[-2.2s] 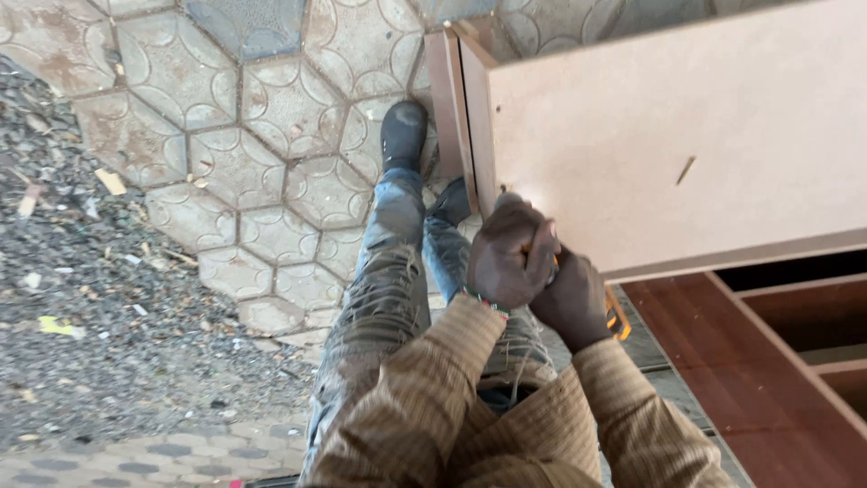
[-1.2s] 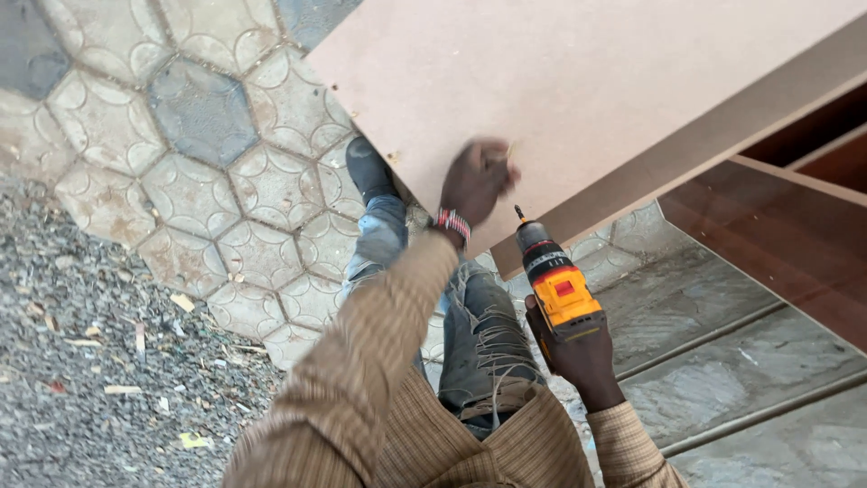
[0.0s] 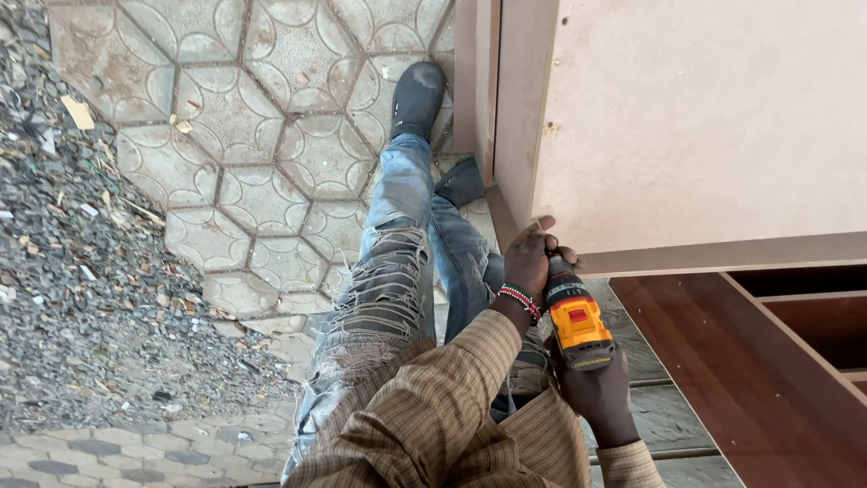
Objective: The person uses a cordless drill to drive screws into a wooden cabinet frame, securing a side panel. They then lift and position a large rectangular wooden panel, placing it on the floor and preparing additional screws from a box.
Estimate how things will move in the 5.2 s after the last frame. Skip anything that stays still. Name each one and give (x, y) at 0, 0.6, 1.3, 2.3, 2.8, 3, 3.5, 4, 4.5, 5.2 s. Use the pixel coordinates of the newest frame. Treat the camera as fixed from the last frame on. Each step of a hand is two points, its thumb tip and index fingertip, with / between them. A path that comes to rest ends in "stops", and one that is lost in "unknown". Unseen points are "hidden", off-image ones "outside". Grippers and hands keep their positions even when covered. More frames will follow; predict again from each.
orange cordless drill: (576, 317) (581, 312) (567, 314) (565, 315) (572, 307) (565, 293) (566, 288) (566, 286) (566, 283) (567, 277)
left hand: (544, 223)/(554, 220) (546, 223)/(559, 219) (543, 232)/(553, 219) (548, 229)/(555, 223) (591, 257)/(567, 219) (637, 299)/(617, 300) (622, 288)/(607, 301) (617, 281)/(601, 297) (613, 279)/(597, 294) (616, 272)/(599, 288)
right hand: (551, 345)/(557, 341) (557, 353)/(557, 327) (552, 345)/(559, 343) (546, 333)/(556, 331) (548, 340)/(559, 330) (552, 336)/(563, 328) (562, 329)/(571, 323) (565, 321)/(576, 315) (559, 315)/(573, 304) (568, 295)/(578, 295)

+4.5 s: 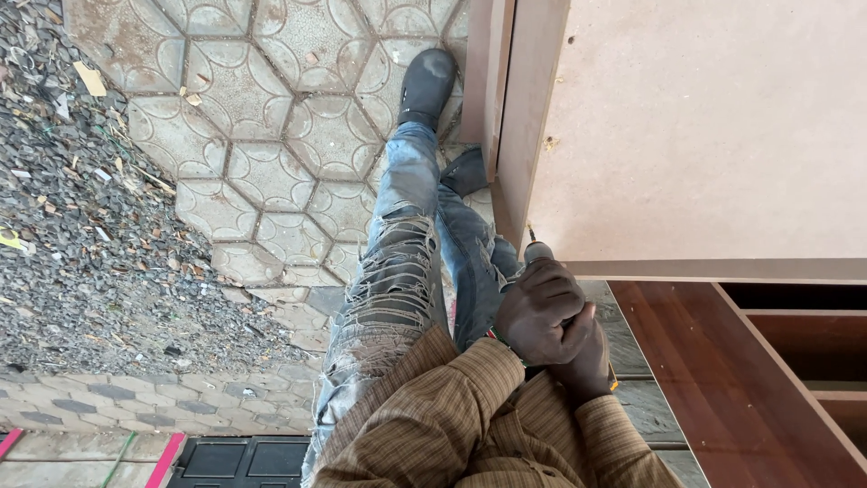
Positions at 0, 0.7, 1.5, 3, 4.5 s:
orange cordless drill: (553, 294) (554, 289) (554, 291) (574, 304) outside
left hand: (592, 304)/(577, 314) (595, 298)/(579, 309) (591, 298)/(574, 307) (532, 213)/(523, 227) outside
right hand: (546, 318)/(561, 309) (556, 302)/(566, 303) (541, 308)/(555, 304) (549, 316)/(560, 303) outside

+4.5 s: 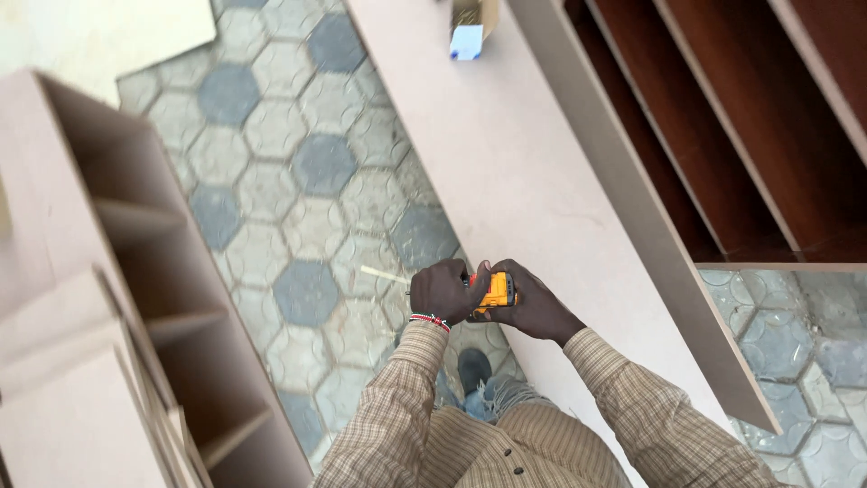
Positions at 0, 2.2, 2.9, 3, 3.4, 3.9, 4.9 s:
U-shaped wooden cabinet frame: (535, 203) (535, 203) (535, 203) (535, 203) (535, 203) (535, 203) (483, 95)
cardboard box of screws: (469, 27) hidden (473, 50) (470, 55) (481, 45) (634, 19) outside
small green-labelled plastic packet: hidden outside outside outside (476, 16) outside hidden
right hand: (483, 318)/(488, 277) outside (490, 42)/(510, 54) (486, 45)/(492, 62) (485, 42)/(484, 56) (627, 44)/(616, 70) (498, 29)/(520, 54)

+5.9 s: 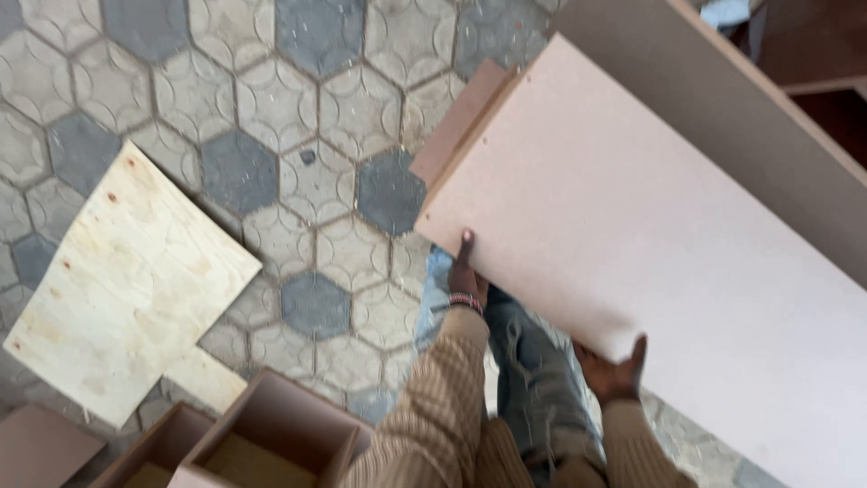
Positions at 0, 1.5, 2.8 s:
U-shaped wooden cabinet frame: (677, 258) (666, 310) (776, 371)
left hand: (469, 240)/(469, 239) (471, 253)/(469, 254) outside
right hand: (643, 338)/(610, 325) (637, 371)/(605, 357) outside

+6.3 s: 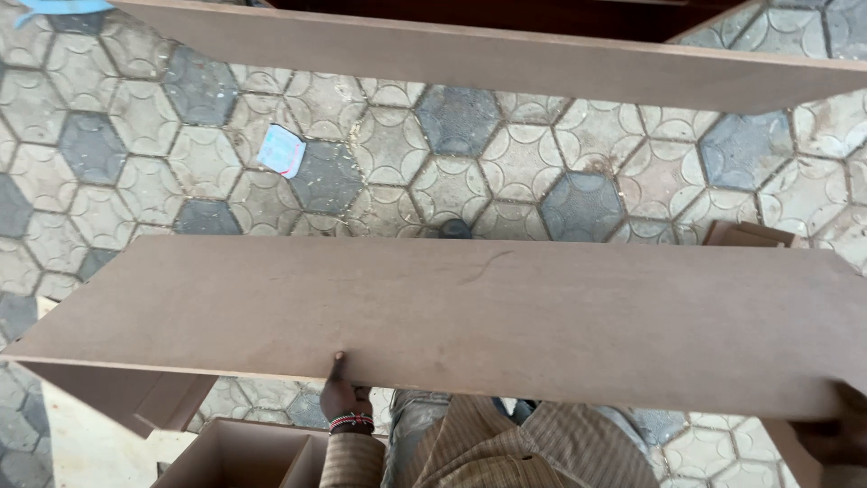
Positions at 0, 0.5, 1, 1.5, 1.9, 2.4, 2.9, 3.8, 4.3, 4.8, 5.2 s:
U-shaped wooden cabinet frame: (454, 312) (462, 276) (448, 242) (364, 230) (286, 237) (154, 235) (143, 247) (93, 291) (321, 206) (448, 159) (448, 159)
small wooden plinth assembly: (169, 404) (169, 404) (169, 404) (169, 404) (169, 404) (154, 334) (173, 329) (232, 418) (240, 417) (231, 416) (202, 409)
left hand: (341, 350)/(345, 368) (351, 301)/(342, 289) (371, 236)/(372, 246) (394, 220)/(402, 239) (218, 282)/(206, 280) (181, 340)/(174, 349) (203, 347)/(209, 344) (236, 437)/(249, 445) (237, 437)/(239, 437) (238, 438)/(245, 439) (204, 423)/(217, 431)
right hand: (778, 423)/(787, 412) (700, 305)/(696, 308) (687, 266)/(684, 266) (458, 241)/(456, 253) (243, 253)/(254, 250) (139, 307)/(129, 302) (160, 301)/(162, 302) (63, 247)/(55, 244) unknown

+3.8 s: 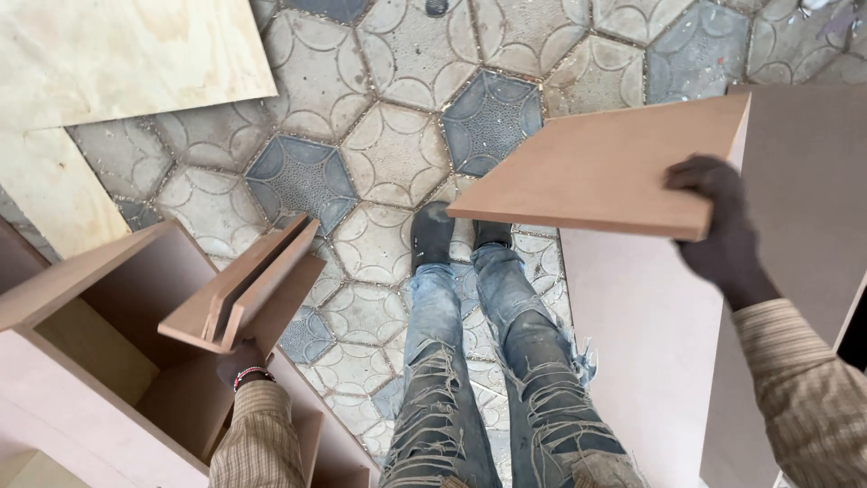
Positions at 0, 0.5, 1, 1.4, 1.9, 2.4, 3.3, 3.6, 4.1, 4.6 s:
U-shaped wooden cabinet frame: (637, 312) (613, 302) (606, 299) (606, 299) (606, 299) (606, 299) (606, 299) (606, 299) (606, 299) hidden
long rectangular wooden panel: (806, 230) (806, 230) (806, 230) (806, 230) (806, 230) (806, 230) (745, 386) (764, 421) (765, 429) (741, 421)
small wooden plinth assembly: (247, 287) (266, 289) (274, 292) (287, 292) hidden hidden hidden hidden outside outside
left hand: (248, 328)/(250, 348) (268, 345)/(257, 337) (288, 364)/(282, 363) (284, 324)/(272, 333) (594, 221)/(571, 225) (764, 342)/(723, 324) (756, 349)/(739, 338) (775, 385)/(761, 366) (696, 427)/(707, 420) (693, 455)/(698, 453)

